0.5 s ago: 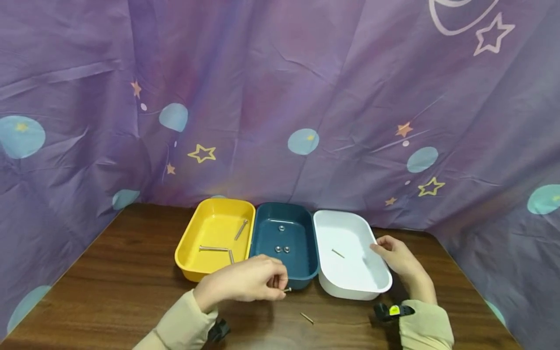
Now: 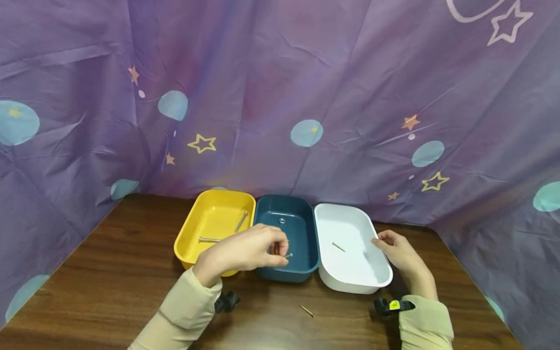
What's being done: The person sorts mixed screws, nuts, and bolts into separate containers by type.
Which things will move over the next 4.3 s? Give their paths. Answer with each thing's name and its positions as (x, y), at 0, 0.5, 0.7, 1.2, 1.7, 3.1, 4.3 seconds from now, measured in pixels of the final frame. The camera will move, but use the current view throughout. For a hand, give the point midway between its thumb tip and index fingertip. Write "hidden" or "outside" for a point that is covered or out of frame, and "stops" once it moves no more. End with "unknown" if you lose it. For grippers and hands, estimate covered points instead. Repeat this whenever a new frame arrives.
small brass screw: (289, 256) (302, 239) (305, 228) (328, 217) (343, 221) (331, 244) (331, 244)
left hand: (292, 259) (303, 242) (306, 232) (328, 221) (344, 224) (349, 227) (329, 297)

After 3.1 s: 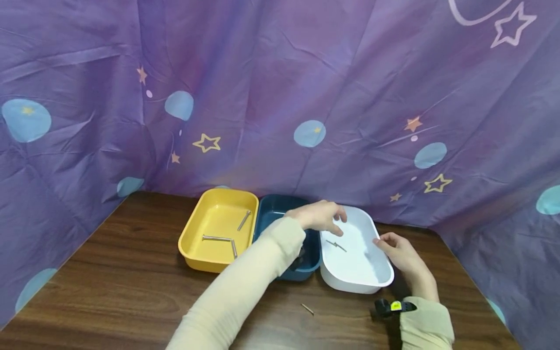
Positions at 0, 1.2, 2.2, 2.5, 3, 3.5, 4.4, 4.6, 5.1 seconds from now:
small brass screw: (308, 309) (308, 309) (306, 323) (308, 323) (316, 325) (342, 321) (358, 262) (357, 251) (353, 241)
left hand: (350, 227) (330, 295) (308, 317) (309, 318) (317, 317) (340, 311) (356, 255) (354, 244) (352, 234)

